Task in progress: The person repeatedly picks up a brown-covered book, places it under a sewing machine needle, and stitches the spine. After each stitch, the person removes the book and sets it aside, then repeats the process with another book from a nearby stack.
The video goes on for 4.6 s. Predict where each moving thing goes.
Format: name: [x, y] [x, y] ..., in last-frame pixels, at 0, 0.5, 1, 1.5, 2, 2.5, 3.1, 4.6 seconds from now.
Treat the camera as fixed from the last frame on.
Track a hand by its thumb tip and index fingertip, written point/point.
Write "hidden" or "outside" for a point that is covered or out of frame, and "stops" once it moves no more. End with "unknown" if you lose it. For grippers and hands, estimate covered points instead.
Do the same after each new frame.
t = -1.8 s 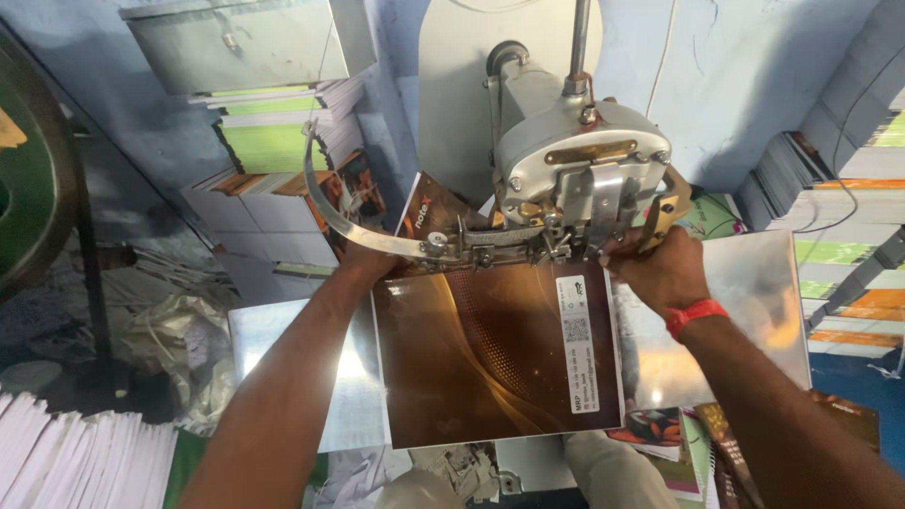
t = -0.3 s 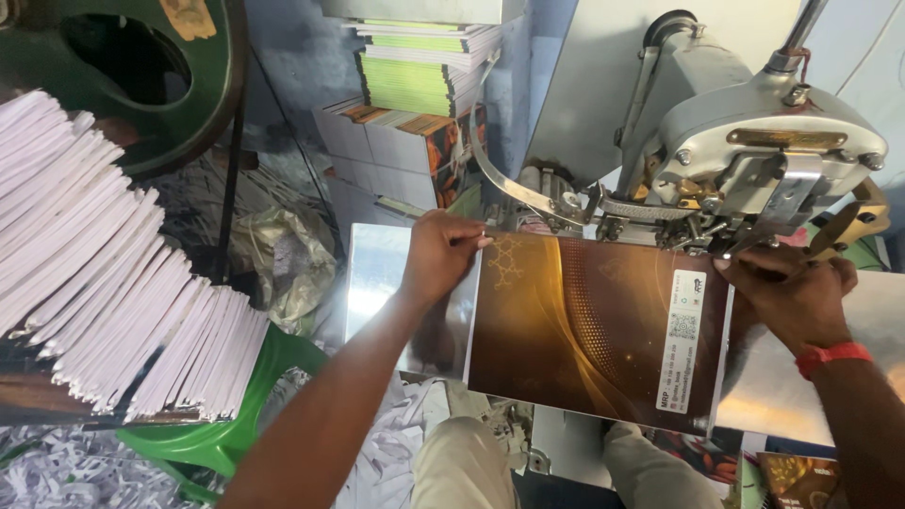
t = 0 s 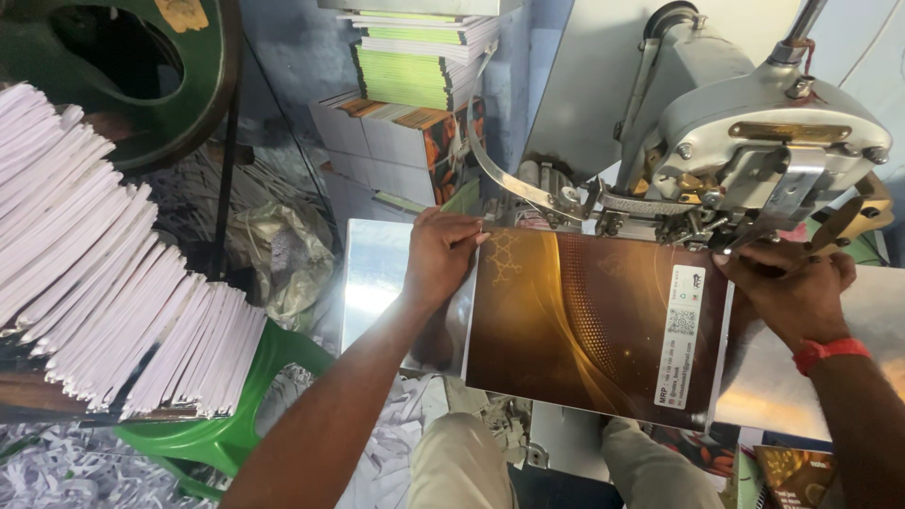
brown-covered notebook: [597, 325] [595, 325] [586, 324] [584, 325] [611, 329] [616, 330] [695, 341] [775, 357]
left hand: [484, 235]/[481, 226] [491, 236]/[479, 235] [490, 234]/[480, 225] [483, 233]/[481, 224] [506, 237]/[504, 226] [509, 237]/[512, 223] [590, 243]/[590, 231] [649, 265]/[644, 245]
right hand: [722, 266]/[738, 260] [713, 267]/[730, 262] [703, 264]/[718, 260] [713, 259]/[715, 259] [749, 258]/[742, 250] [750, 259]/[743, 255] [842, 267]/[831, 265] [792, 293]/[793, 264]

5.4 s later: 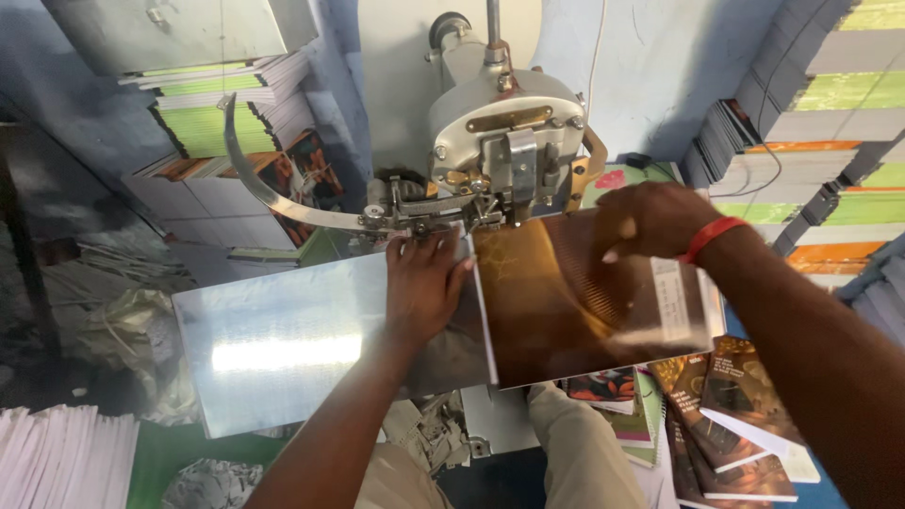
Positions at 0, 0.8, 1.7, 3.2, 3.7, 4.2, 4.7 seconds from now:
brown-covered notebook: [591, 297] outside [681, 484] stops
left hand: [467, 260]/[455, 227] [464, 274]/[445, 231] [412, 323]/[411, 280] outside outside outside outside
right hand: [610, 256]/[604, 216] outside [668, 219]/[672, 216] [439, 346]/[422, 296] [575, 325]/[558, 274] [625, 251]/[625, 231] [574, 239]/[585, 209]

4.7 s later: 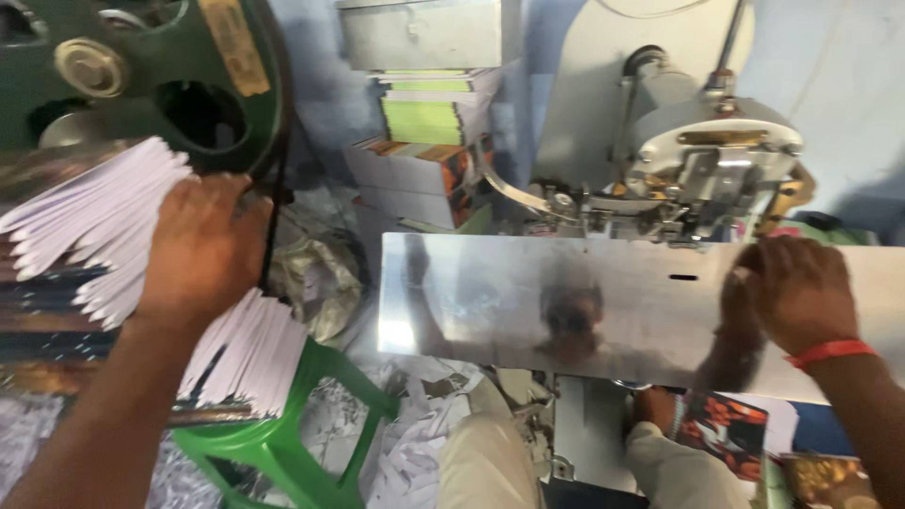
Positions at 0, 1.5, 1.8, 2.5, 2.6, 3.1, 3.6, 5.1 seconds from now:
brown-covered notebook: hidden [215, 139] [268, 118] [470, 274] [450, 260] [402, 249] [413, 243] [438, 248]
left hand: [255, 219]/[254, 204] [192, 222]/[169, 203] [249, 207]/[235, 182] [445, 309]/[452, 284] [401, 303]/[399, 277] [357, 297]/[351, 269] [370, 284]/[375, 262] [392, 310]/[398, 268]
right hand: [744, 273]/[764, 246] [544, 339]/[529, 320] [598, 361]/[582, 346] [616, 291]/[551, 300] [623, 356]/[583, 347] [760, 247]/[758, 244] [678, 263]/[684, 258] outside/[896, 186]

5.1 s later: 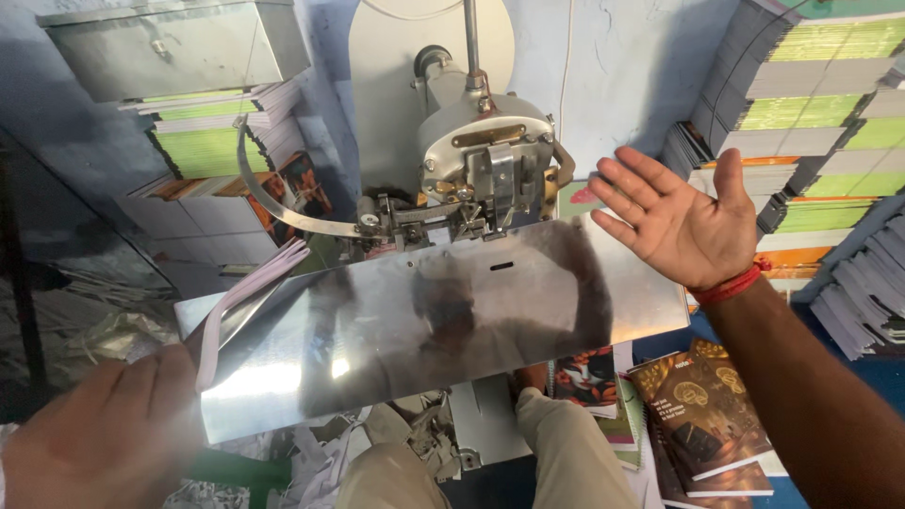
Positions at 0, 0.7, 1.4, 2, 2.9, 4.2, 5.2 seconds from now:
brown-covered notebook: [226, 311] [209, 363] [191, 367] [197, 385] [340, 371] [457, 370] [196, 343]
left hand: [181, 407]/[172, 354] [227, 392]/[226, 355] [226, 392]/[218, 355] [261, 390]/[257, 350] [353, 384]/[329, 363] [301, 400]/[308, 370] [62, 430]/[66, 426]
right hand: [735, 147]/[623, 155] [514, 257]/[530, 229] [551, 227]/[560, 223] [654, 249]/[645, 241] [424, 359]/[405, 328] [565, 362]/[555, 338] [379, 404]/[369, 371]

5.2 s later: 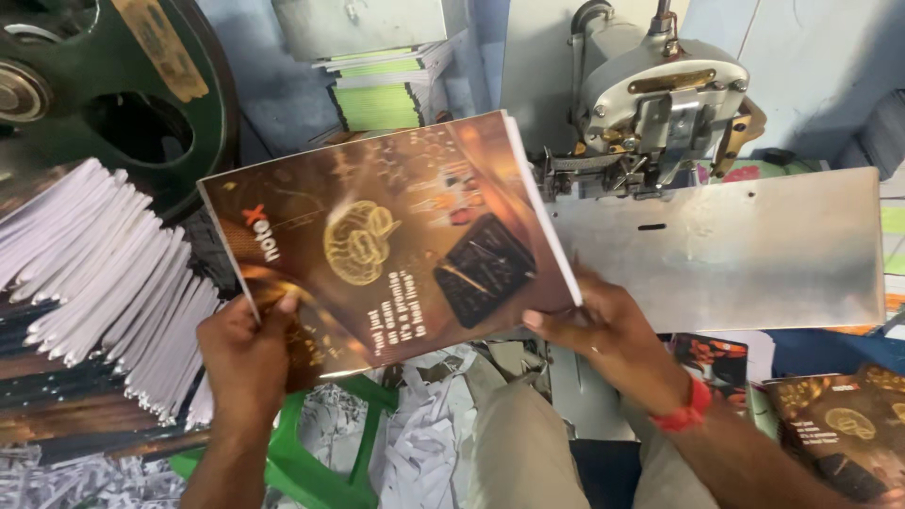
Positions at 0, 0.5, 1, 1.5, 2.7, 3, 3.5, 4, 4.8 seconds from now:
brown-covered notebook: [389, 247] [387, 288] [518, 252] [554, 276] [572, 279] [578, 280] stops
left hand: [293, 298]/[295, 296] [288, 277]/[294, 276] [430, 201]/[424, 198] [473, 186]/[471, 182] [462, 208]/[462, 203] [465, 221]/[454, 211] stops
right hand: [534, 322]/[522, 295] [464, 260]/[461, 259] [592, 225]/[589, 224] [635, 209]/[660, 208] [672, 203]/[673, 195] [676, 200]/[685, 199] stops

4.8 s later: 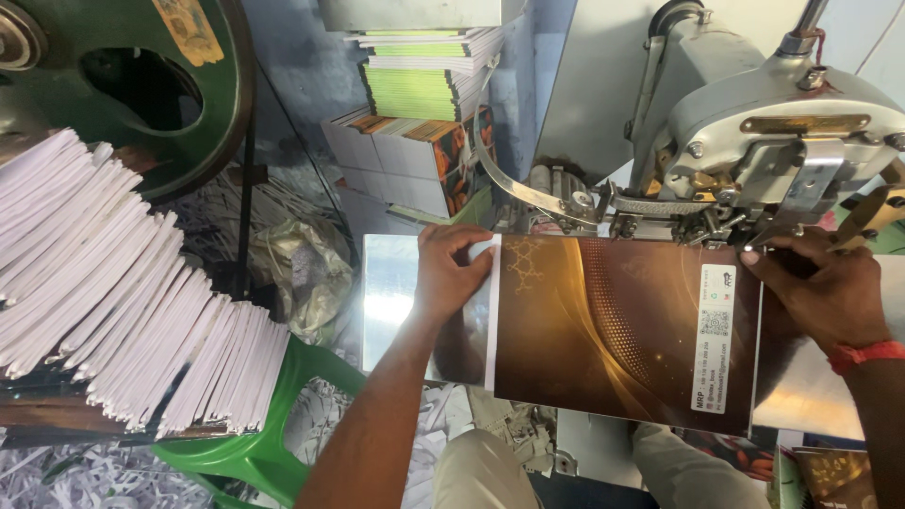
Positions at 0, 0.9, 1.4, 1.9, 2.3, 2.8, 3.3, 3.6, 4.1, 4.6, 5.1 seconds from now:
right hand: [748, 260]/[770, 252] [746, 264]/[769, 253] [757, 259]/[779, 250] [751, 263]/[770, 251] [748, 264]/[767, 253] [743, 267]/[765, 254] [733, 265]/[775, 252] [730, 264]/[779, 247] [729, 267]/[759, 251] [729, 266]/[759, 253] [737, 259]/[750, 250]

